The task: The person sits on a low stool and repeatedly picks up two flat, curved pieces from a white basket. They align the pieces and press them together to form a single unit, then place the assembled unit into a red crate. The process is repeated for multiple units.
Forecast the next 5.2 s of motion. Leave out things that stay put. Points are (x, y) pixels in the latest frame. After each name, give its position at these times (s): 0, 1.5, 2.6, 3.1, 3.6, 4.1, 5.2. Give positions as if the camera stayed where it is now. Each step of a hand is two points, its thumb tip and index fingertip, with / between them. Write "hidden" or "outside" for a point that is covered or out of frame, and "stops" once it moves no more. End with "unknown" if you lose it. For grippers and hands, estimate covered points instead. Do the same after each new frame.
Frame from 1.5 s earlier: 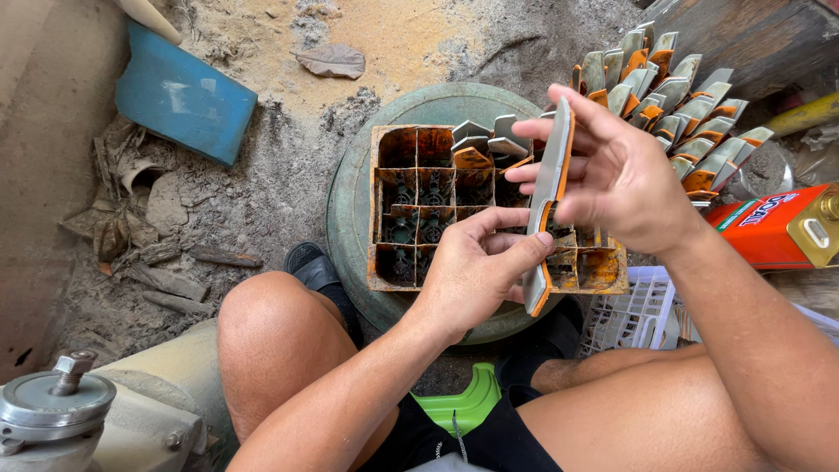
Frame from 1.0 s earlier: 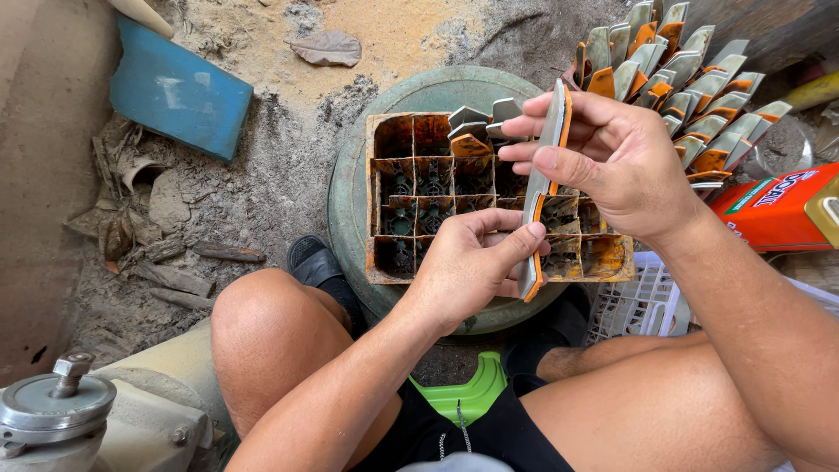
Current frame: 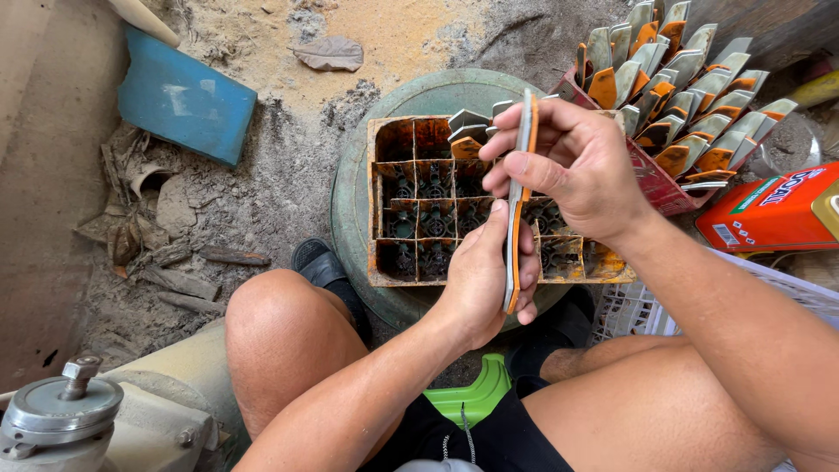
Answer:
grey and orange curved piece pair: (519, 199) (513, 181) (462, 166) (491, 188) (495, 183) (497, 186) (491, 202)
grey curved flat piece: (503, 109) hidden (572, 60) (599, 141) (511, 184) (511, 182) (501, 202)
left hand: (495, 199)/(529, 245) (488, 172)/(511, 196) (471, 179)/(489, 162) (493, 201)/(502, 179) (496, 201)/(498, 174) (498, 198)/(501, 174) (502, 208)/(508, 187)
right hand: (527, 153)/(505, 126) (570, 24)/(533, 90) (588, 37)/outside (583, 99)/(576, 64) (516, 151)/(499, 112) (515, 150)/(500, 112) (499, 175)/(495, 88)

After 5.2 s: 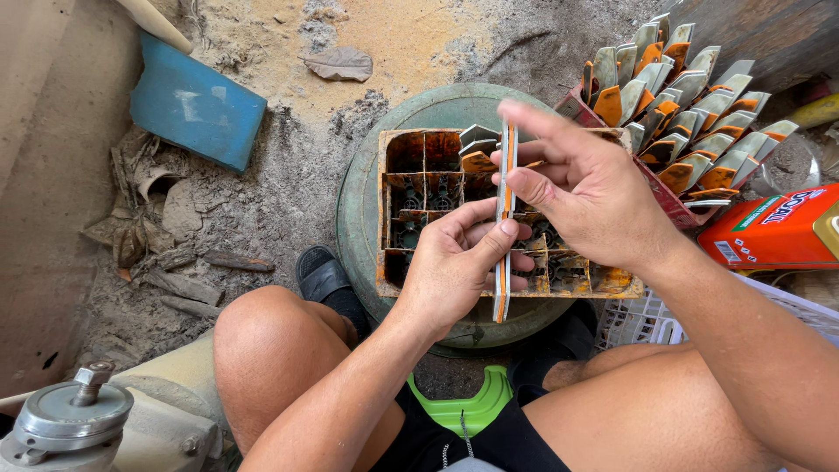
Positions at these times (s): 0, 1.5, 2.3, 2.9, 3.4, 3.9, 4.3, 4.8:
grey and orange curved piece pair: (502, 216) (516, 222) (566, 206) (541, 195) (544, 210) (527, 179) (546, 187) (513, 192)
grey curved flat piece: (511, 216) (525, 222) (577, 208) (552, 195) (553, 210) (538, 179) (556, 187) (525, 190)
left hand: (513, 223)/(519, 201) (523, 241)/(539, 250) (520, 211)/(557, 248) (512, 192)/(535, 247) (522, 202)/(539, 266) (499, 184)/(525, 231) (517, 185)/(542, 242) (509, 187)/(524, 251)
right hand: (511, 191)/(509, 104) (517, 222)/(518, 112) (636, 49)/(578, 147) (584, 29)/(555, 127) (510, 84)/(548, 141) (614, 22)/(539, 114) (596, 5)/(560, 118) (610, 92)/(563, 108)

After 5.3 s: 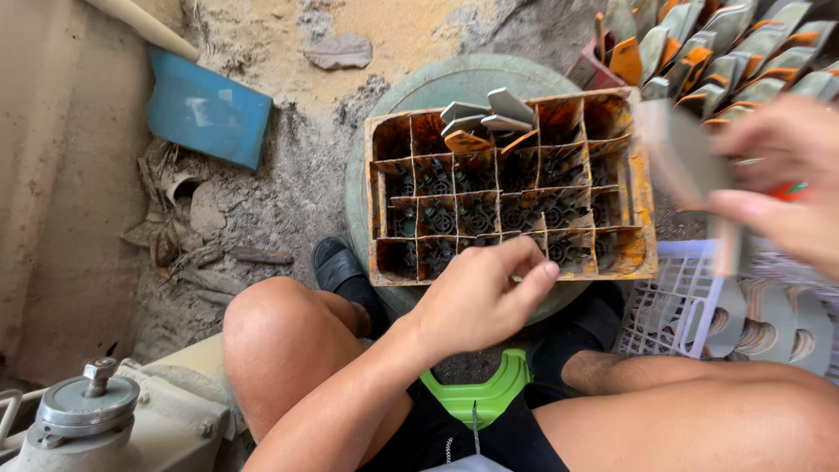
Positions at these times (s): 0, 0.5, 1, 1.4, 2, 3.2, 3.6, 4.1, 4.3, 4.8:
grey and orange curved piece pair: (691, 177) (801, 317) (793, 343) (791, 338) (792, 332) (721, 256) hidden hidden hidden hidden
grey curved flat piece: (701, 170) (807, 318) (801, 341) (799, 337) (799, 332) (724, 255) hidden hidden hidden hidden
grey and orange curved piece pair: (511, 131) (511, 131) (511, 131) (511, 131) (511, 131) (511, 131) (511, 131) (488, 146) (482, 144) (500, 200)
left hand: (548, 271)/(534, 276) (494, 311)/(472, 301) (483, 298)/(450, 302) (481, 292)/(450, 297) (480, 291)/(450, 295) (472, 283)/(441, 270) (440, 272)/(411, 264) (447, 303)/(420, 292) (454, 305)/(427, 294) (443, 241)/(445, 231)
right hand: (718, 206)/(724, 162) (778, 335)/(810, 329) (765, 366)/(795, 361) (760, 360)/(792, 358) (756, 354)/(787, 350) (650, 191)/(644, 174) (512, 166)/(502, 148) (509, 173)/(485, 155) (499, 155)/(487, 152) (537, 210)/(512, 203)

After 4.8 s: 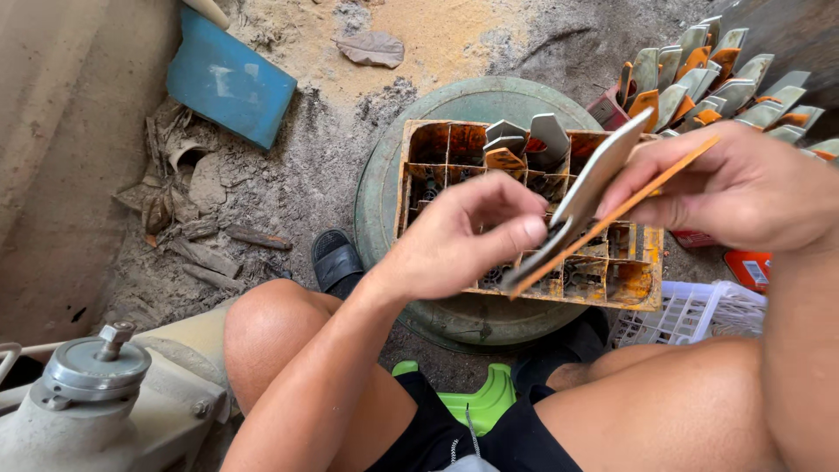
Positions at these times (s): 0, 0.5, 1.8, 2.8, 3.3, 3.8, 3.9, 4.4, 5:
grey and orange curved piece pair: (593, 203) (556, 173) (575, 185) (573, 191) (570, 197) (586, 197) (585, 196) (576, 194) (587, 193)
left hand: (539, 235)/(535, 226) (551, 214)/(540, 212) (557, 213)/(551, 171) (564, 222)/(556, 179) (569, 223)/(565, 188) (578, 236)/(582, 223) (577, 238)/(582, 223) (572, 238)/(572, 218) (553, 204)/(571, 235)
right hand: (631, 218)/(607, 208) (576, 167)/(570, 130) (602, 163)/(585, 110) (598, 171)/(570, 113) (595, 171)/(579, 93) (577, 204)/(601, 80) (599, 208)/(621, 72) (590, 157)/(575, 117) (609, 156)/(587, 114)

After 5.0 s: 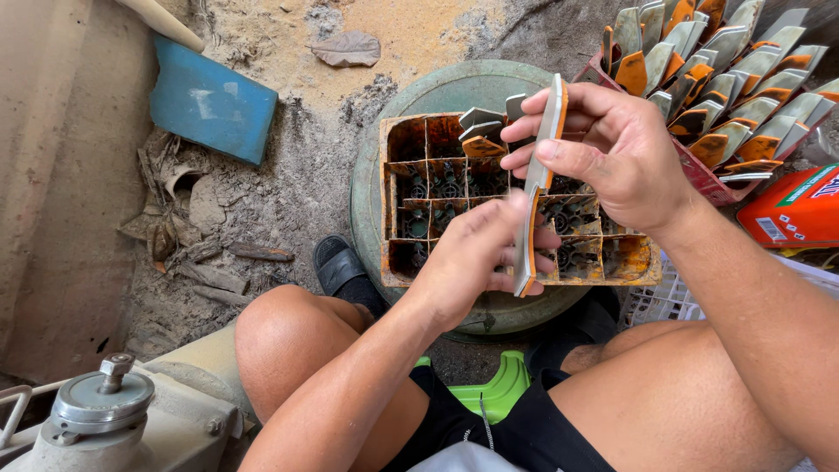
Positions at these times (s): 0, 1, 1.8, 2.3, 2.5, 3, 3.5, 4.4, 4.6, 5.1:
grey and orange curved piece pair: (537, 186) (493, 169) (464, 154) (499, 167) (506, 167) (511, 174) (514, 177) (530, 183) (528, 184) (523, 186)
grey curved flat piece: (515, 105) (515, 105) (579, 61) (521, 166) (528, 162) (529, 169) (528, 172) (550, 179) (548, 180) (542, 181)
left hand: (509, 200)/(534, 229) (471, 156)/(512, 203) (466, 174)/(480, 150) (498, 182)/(499, 157) (504, 184)/(505, 160) (511, 186)/(515, 165) (516, 188)/(520, 165) (532, 215)/(537, 187) stops
right hand: (550, 149)/(529, 108) outside/(560, 61) (574, 36)/outside (524, 144)/(507, 103) (526, 143)/(508, 104) (527, 141)/(509, 108) (526, 148)/(522, 75) (546, 128)/(514, 110) (547, 130)/(516, 119) (539, 132)/(515, 121)

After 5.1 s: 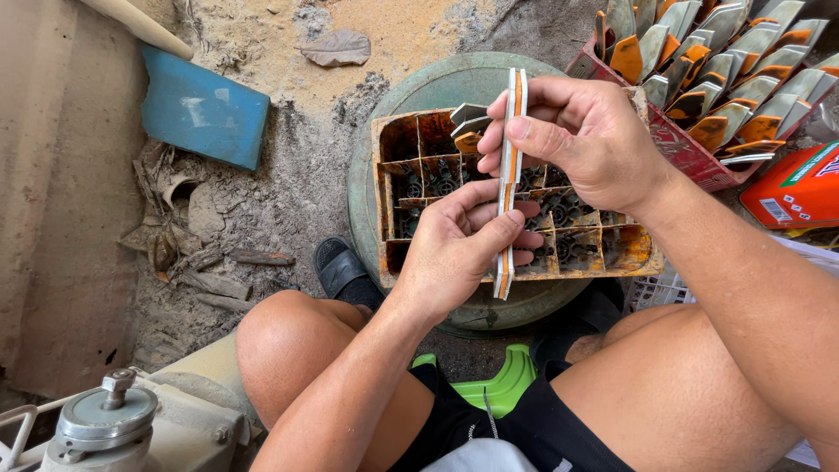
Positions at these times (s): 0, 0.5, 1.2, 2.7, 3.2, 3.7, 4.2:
grey and orange curved piece pair: (507, 184) (521, 178) (532, 206) (725, 134) (809, 335) (793, 341) (781, 339)
grey curved flat piece: (518, 182) (533, 178) (541, 208) (745, 133) (823, 333) (804, 341) (791, 340)
left hand: (517, 212)/(524, 186) (527, 224)/(530, 196) (511, 198)/(530, 253) (561, 254)/(563, 266) (552, 285)/(534, 287) (492, 272)/(477, 274) (488, 266)/(468, 266)
right hand: (518, 129)/(494, 118) (537, 122)/(507, 107) (586, 29)/(547, 134) (796, 191)/(812, 136) (818, 347)/outside (798, 361)/(828, 353) (782, 356)/(813, 347)

